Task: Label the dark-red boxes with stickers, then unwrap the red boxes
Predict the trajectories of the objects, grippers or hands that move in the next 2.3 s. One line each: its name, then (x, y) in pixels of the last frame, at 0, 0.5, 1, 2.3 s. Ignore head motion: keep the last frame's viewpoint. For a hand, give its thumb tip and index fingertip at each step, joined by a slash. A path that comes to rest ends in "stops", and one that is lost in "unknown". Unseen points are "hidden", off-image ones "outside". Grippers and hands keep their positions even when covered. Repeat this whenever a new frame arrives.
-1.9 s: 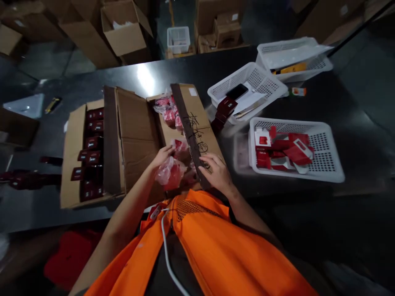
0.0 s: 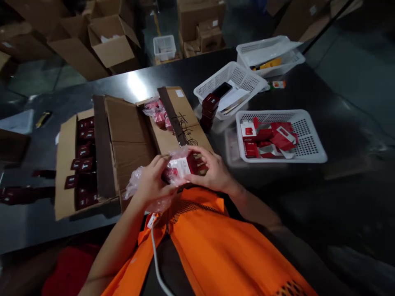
crumpled clear plastic wrap: (143, 189) (141, 196) (130, 165) (137, 146)
red and white carton: (182, 167) (168, 166) (173, 161) (174, 153)
dark-red box: (197, 164) (181, 162) (182, 168) (184, 157)
left hand: (179, 181)/(173, 160) (165, 178)/(160, 164) (161, 164)/(166, 156) (162, 159)/(166, 143)
right hand: (188, 177)/(189, 149) (189, 170)/(180, 159) (173, 163)/(171, 169) (177, 162)/(171, 156)

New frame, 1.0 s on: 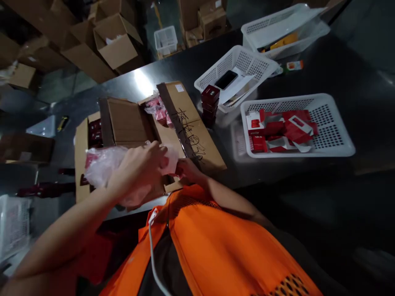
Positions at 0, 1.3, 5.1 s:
crumpled clear plastic wrap: (108, 169) (94, 152) (258, 123)
red and white carton: (167, 160) (162, 155) (294, 108)
dark-red box: (180, 166) (181, 154) hidden
left hand: (155, 163)/(161, 155) (152, 159)/(157, 142) (126, 208)/(127, 202)
right hand: (170, 161)/(169, 167) (174, 160)/(169, 154) unknown

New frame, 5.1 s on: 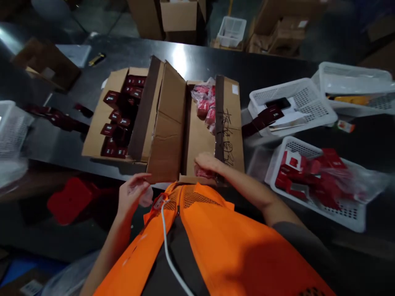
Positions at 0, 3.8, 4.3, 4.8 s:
crumpled clear plastic wrap: (357, 181) (337, 185) (352, 198) (382, 225)
red and white carton: hidden (227, 206) (223, 198) (218, 190)
clear plastic wrapper: hidden (220, 215) (219, 210) (218, 205)
left hand: (152, 182)/(151, 175) (232, 223)/(227, 204) unknown

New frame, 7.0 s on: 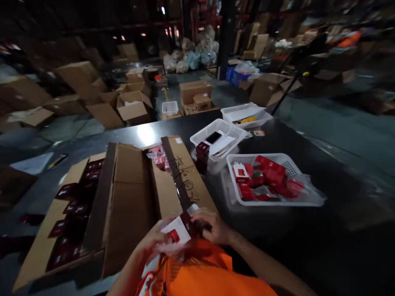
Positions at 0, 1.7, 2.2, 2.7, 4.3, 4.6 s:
red and white carton: (178, 231) (196, 197) (191, 194) (155, 211) (246, 182) (246, 182)
dark-red box: (193, 224) hidden hidden (259, 144) (208, 173) (208, 173)
clear plastic wrapper: (162, 245) (154, 178) (182, 183) (143, 230) (161, 265) (159, 265)
left hand: (169, 242)/(180, 222) (194, 194)/(191, 182) (197, 194)/(187, 182) (153, 218)/(150, 195) (157, 261)/(172, 240) (152, 281)/(167, 268)

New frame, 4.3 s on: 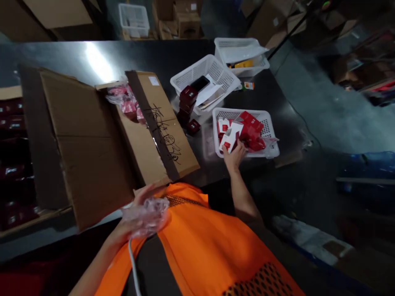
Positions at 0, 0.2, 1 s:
clear plastic wrapper: (147, 217) (145, 222) (99, 232)
left hand: (142, 217)/(156, 194) (138, 239)/(154, 221) (95, 221)/(109, 209)
right hand: (225, 147)/(238, 141) (222, 144)/(243, 135) (135, 117)/(138, 111)

